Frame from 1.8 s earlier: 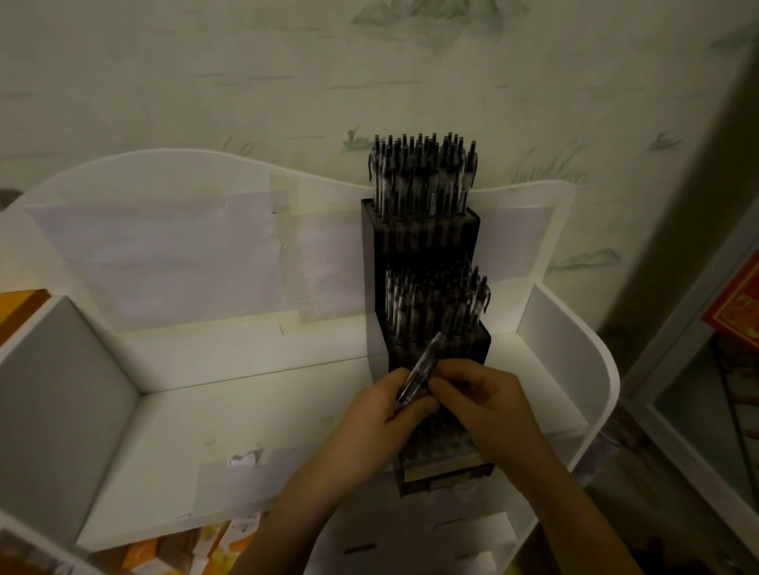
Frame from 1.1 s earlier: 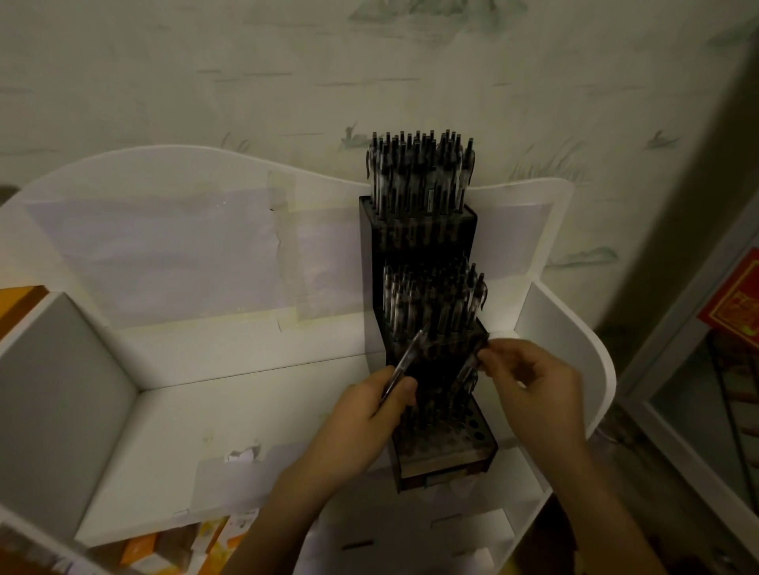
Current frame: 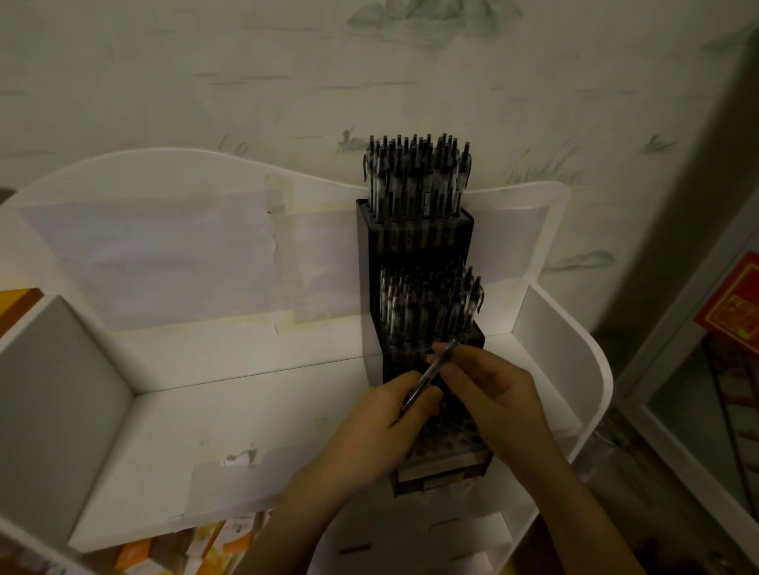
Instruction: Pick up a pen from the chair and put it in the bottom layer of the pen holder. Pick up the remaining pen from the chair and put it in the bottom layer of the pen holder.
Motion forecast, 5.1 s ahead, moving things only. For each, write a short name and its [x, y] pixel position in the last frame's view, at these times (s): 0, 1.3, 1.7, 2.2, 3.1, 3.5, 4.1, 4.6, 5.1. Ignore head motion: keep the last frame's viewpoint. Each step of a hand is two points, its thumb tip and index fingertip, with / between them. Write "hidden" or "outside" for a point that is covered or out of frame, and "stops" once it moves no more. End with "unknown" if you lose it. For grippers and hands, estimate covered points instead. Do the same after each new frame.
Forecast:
black gel pen: [428, 375] [469, 390] [467, 397] hidden hidden hidden hidden hidden hidden
left hand: [435, 388]/[439, 410] [406, 395]/[394, 344] [413, 402]/[399, 352] [399, 423]/[384, 372] outside unknown
right hand: [450, 368]/[436, 347] [466, 379]/[468, 367] [465, 389]/[466, 375] [459, 397]/[464, 368] outside outside outside outside outside

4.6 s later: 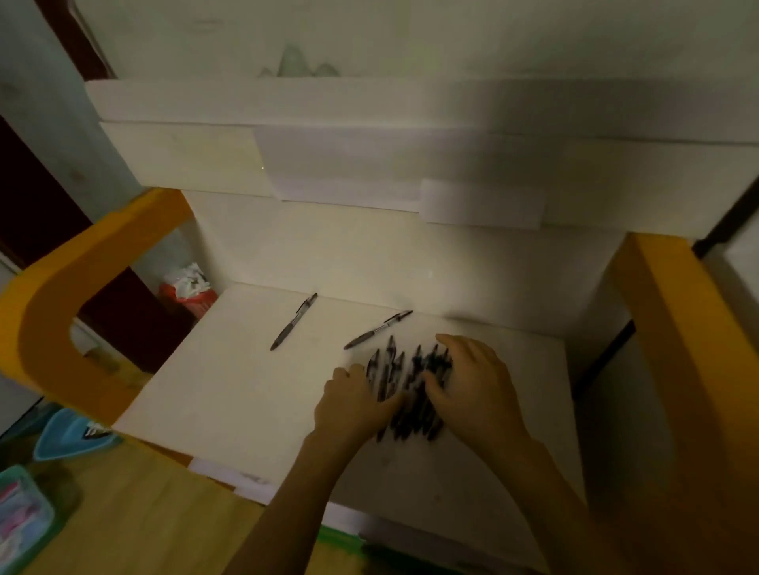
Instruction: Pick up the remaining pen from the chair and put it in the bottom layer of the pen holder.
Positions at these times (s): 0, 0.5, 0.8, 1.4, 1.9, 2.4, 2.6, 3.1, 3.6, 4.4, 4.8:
bunch of black pens: [397, 385] [415, 382] [411, 376] [410, 370] [398, 323] [437, 278] [524, 279] outside hidden outside outside
left hand: [409, 391]/[366, 370] [430, 399]/[395, 374] [417, 389]/[396, 370] [409, 380]/[396, 379] [392, 342]/[383, 338] [430, 300]/[418, 313] [516, 301]/[500, 320] unknown
right hand: [426, 369]/[440, 334] [437, 369]/[452, 335] [438, 370]/[452, 337] [434, 355]/[449, 322] [438, 344]/[458, 309] [478, 345]/[521, 286] [579, 371]/[652, 294] unknown

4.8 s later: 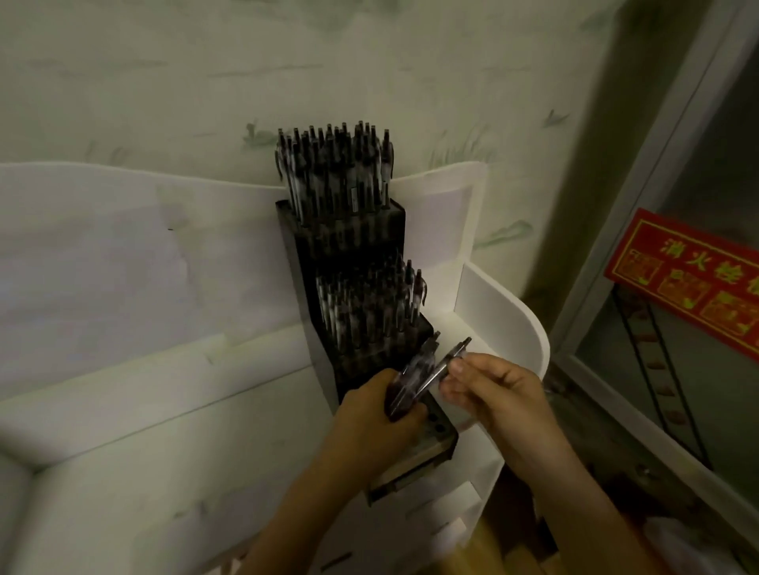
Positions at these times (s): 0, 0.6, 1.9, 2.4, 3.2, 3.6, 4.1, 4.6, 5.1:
bunch of black pens: [410, 379] [378, 360] [337, 395] [307, 398] [312, 401] [312, 401] [342, 405] [330, 415] [325, 413]
black gel pen: hidden hidden [375, 370] [367, 417] [363, 433] [368, 436] hidden hidden hidden
black gel pen: hidden hidden hidden hidden hidden hidden [347, 390] [406, 347] [383, 406]
left hand: [420, 401]/[414, 396] [393, 381]/[385, 381] [358, 416]/[343, 414] [324, 414]/[314, 423] [331, 416]/[321, 426] [332, 417]/[321, 426] [360, 425]/[351, 431] [357, 409]/[341, 428] [354, 407]/[338, 424]
right hand: [458, 365]/[447, 359] [448, 362]/[444, 354] [408, 349]/[402, 348] [382, 402]/[379, 391] [365, 426]/[362, 418] [374, 428]/[367, 421] [365, 387]/[358, 379] [432, 332]/[430, 331] [389, 406]/[388, 395]

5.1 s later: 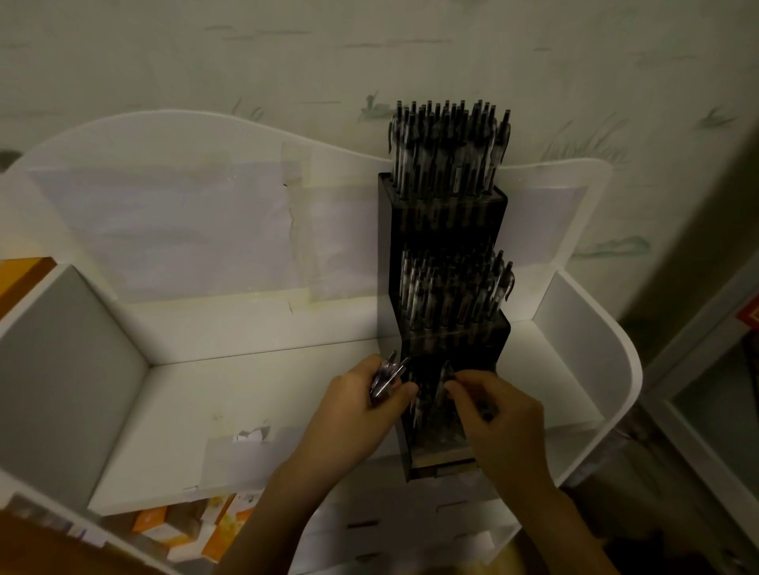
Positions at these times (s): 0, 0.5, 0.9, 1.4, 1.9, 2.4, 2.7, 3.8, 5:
bunch of black pens: [387, 378] [388, 378] [390, 377] [410, 391] [407, 384] [401, 380] [398, 381] [400, 377] hidden
black gel pen: [442, 389] [434, 408] [437, 418] hidden hidden hidden hidden hidden hidden
black gel pen: hidden hidden hidden [416, 386] [445, 371] [471, 387] [464, 391] [452, 412] hidden
black gel pen: hidden hidden hidden hidden [408, 379] [401, 380] [398, 381] [400, 377] [517, 343]
left hand: [414, 381]/[397, 391] [415, 380]/[398, 391] [417, 380]/[401, 389] [426, 409]/[429, 398] [439, 392]/[429, 397] [432, 384]/[419, 395] [428, 384]/[415, 396] [431, 381]/[420, 391] [442, 379]/[438, 331]
right hand: [448, 391]/[450, 379] [438, 406]/[437, 395] [440, 417]/[439, 410] [435, 391]/[435, 370] [484, 348]/[474, 339] [471, 373]/[481, 363] [463, 378]/[473, 370] [444, 403]/[460, 401] [534, 342]/[533, 329]

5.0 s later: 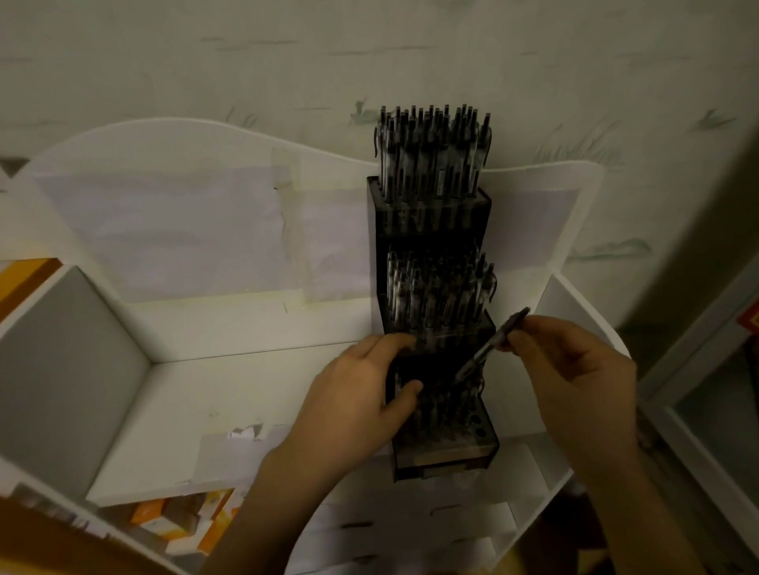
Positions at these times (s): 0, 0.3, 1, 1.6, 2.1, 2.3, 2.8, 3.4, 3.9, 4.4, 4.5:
black gel pen: [492, 344] [459, 394] hidden hidden hidden hidden hidden hidden hidden hidden hidden
left hand: [419, 379]/[417, 331] [414, 382]/[406, 323] [409, 399]/[396, 340] [197, 513]/[140, 438] outside unknown
right hand: [510, 343]/[508, 331] [467, 390]/[468, 374] [462, 401]/[468, 362] [236, 507]/[220, 410] outside outside outside outside outside outside outside

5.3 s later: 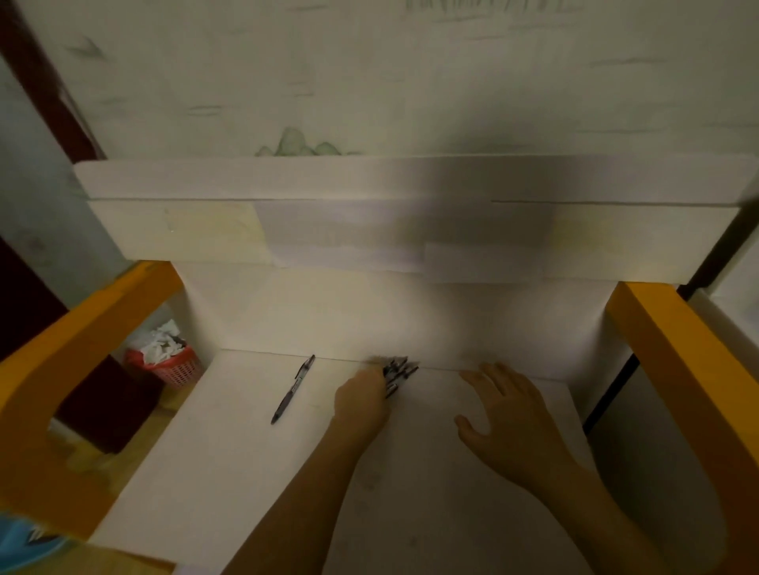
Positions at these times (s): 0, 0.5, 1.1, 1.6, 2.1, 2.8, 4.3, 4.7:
bunch of black pens: [395, 377] [325, 363] [302, 363] [306, 355] [298, 358] [472, 342] hidden outside
left hand: [380, 392]/[380, 374] [322, 385]/[312, 371] [303, 383]/[299, 369] [312, 369]/[302, 347] [311, 379]/[304, 355] [473, 357]/[475, 328] outside outside
right hand: [456, 415]/[464, 367] [412, 415]/[417, 368] [390, 412]/[397, 364] [373, 413]/[382, 366] [361, 426]/[375, 376] [546, 433]/[578, 352] unknown

